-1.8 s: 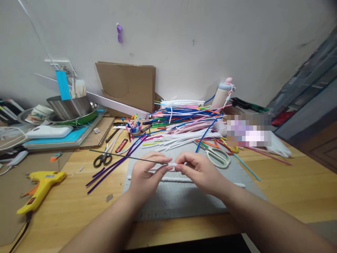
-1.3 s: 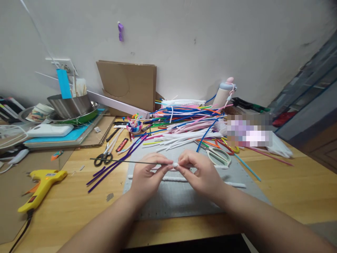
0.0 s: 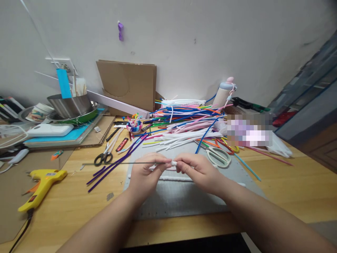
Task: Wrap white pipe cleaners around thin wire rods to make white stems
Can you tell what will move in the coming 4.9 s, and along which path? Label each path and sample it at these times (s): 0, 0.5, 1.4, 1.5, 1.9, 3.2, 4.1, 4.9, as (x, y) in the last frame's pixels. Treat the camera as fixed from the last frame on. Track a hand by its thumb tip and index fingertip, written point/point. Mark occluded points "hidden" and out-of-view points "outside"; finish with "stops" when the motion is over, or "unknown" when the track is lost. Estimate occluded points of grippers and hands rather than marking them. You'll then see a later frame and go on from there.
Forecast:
left hand: (170, 164)/(173, 163) (168, 162)/(170, 158) (170, 163)/(169, 164) (170, 164)/(169, 164) (171, 164)/(171, 159) (168, 161)/(168, 159) (165, 159)/(165, 159) (169, 162)/(169, 163)
right hand: (177, 165)/(175, 170) (179, 160)/(179, 165) (177, 165)/(180, 166) (176, 166)/(177, 164) (177, 164)/(178, 169) (178, 160)/(177, 162) (176, 165)/(174, 159) (177, 165)/(175, 172)

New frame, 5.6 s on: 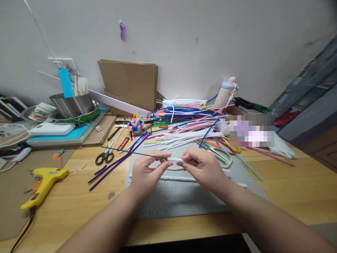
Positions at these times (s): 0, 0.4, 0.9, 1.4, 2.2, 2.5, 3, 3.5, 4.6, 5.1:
wire rod wrapped in white pipe cleaner: (175, 160) (174, 159) (175, 156) (176, 156) (185, 159) (186, 160) (192, 159) (185, 158) (179, 155) (179, 156)
left hand: (171, 162)/(171, 157) (167, 160)/(167, 158) (165, 158)/(164, 151) (166, 158)/(166, 155) (172, 157)/(171, 162) (170, 160)/(169, 163) (169, 161)/(169, 161) (175, 164)/(174, 171) (170, 173)/(169, 184) (169, 173)/(169, 182)
right hand: (179, 162)/(184, 167) (179, 162)/(177, 162) (182, 158)/(184, 161) (182, 158)/(185, 161) (181, 162)/(170, 156) (181, 161)/(171, 157) (181, 161)/(171, 159) (184, 158)/(175, 163) (177, 148)/(176, 154) (176, 151)/(176, 156)

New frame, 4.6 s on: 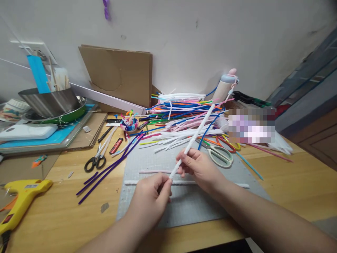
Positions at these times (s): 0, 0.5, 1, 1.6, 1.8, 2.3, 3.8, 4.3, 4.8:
wire rod wrapped in white pipe cleaner: (181, 161) (181, 162) (181, 164) (179, 164) (179, 164) (180, 165) (143, 151) (162, 159) (148, 156)
left hand: (171, 182)/(170, 194) (170, 182)/(171, 192) (174, 183)/(174, 193) (175, 183)/(177, 189) (171, 185)/(175, 186) (173, 183)/(177, 181) (149, 156)/(149, 159) (164, 167)/(164, 173) (152, 159)/(153, 163)
right hand: (179, 154)/(177, 160) (178, 157)/(178, 162) (179, 158)/(177, 164) (176, 159)/(176, 165) (175, 160)/(176, 166) (176, 160)/(176, 166) (175, 170)/(174, 172) unknown

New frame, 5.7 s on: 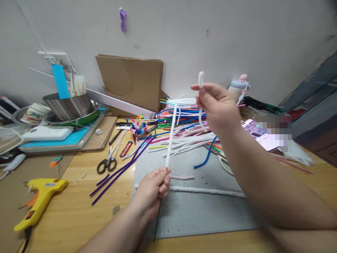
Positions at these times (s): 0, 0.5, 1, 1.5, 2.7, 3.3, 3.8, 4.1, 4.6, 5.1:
wire rod wrapped in white pipe cleaner: (168, 160) (177, 162) (184, 163) (185, 162) (184, 161) (198, 145) (199, 167) (228, 163) (189, 141) (207, 164)
white pipe cleaner: (201, 105) (213, 148) (214, 147) (214, 149) (213, 154) (221, 160) (171, 140) (179, 157) (211, 181) (231, 168)
left hand: (171, 167)/(170, 172) (180, 176)/(178, 181) (183, 180)/(181, 185) (183, 179)/(180, 186) (179, 179)/(180, 187) (177, 187)/(181, 197) (183, 188)/(184, 193) (191, 203)/(192, 211) (176, 181)/(178, 185) (174, 185)/(180, 185)
right hand: (200, 92)/(190, 91) (189, 168)/(187, 171) (186, 176)/(185, 178) (185, 175)/(185, 177) (181, 176)/(183, 177) (180, 175)/(182, 179) unknown

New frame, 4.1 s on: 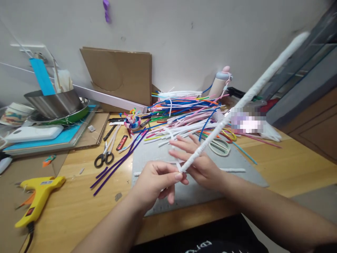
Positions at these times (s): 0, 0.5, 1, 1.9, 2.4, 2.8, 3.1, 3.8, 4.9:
wire rod wrapped in white pipe cleaner: (212, 138) (180, 124) (196, 144) (212, 130) (208, 131) (190, 128) (193, 134) (204, 153) (203, 136)
white pipe cleaner: (172, 139) (200, 155) (215, 143) (173, 134) (169, 140) (191, 161) (217, 158) (221, 152) (176, 142)
left hand: (184, 173)/(185, 181) (170, 159)/(173, 163) (169, 165)/(175, 165) (180, 167)/(180, 173) (180, 165)/(179, 171) (172, 161)/(173, 167) (170, 161)/(169, 165) (170, 167)/(172, 172) (173, 163)/(173, 167)
right hand: (182, 163)/(172, 154) (180, 158)/(176, 158) (178, 157)/(182, 164) (181, 164)/(170, 154) (180, 161)/(173, 161) (177, 162)/(172, 163) (177, 165)/(174, 165) (181, 167)/(181, 168) (196, 175)/(189, 178)

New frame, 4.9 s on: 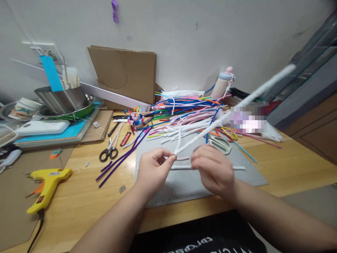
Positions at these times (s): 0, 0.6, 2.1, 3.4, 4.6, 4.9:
wire rod wrapped in white pipe cleaner: (205, 131) (188, 126) (212, 147) (204, 142) (205, 128) (194, 127)
white pipe cleaner: (180, 137) (201, 154) (180, 130) (228, 160) (195, 162) (194, 164)
right hand: (199, 167)/(192, 169) (180, 154)/(175, 155) (210, 164)/(200, 170) (185, 166)/(184, 171) (183, 159)/(175, 160) (181, 161)/(178, 162)

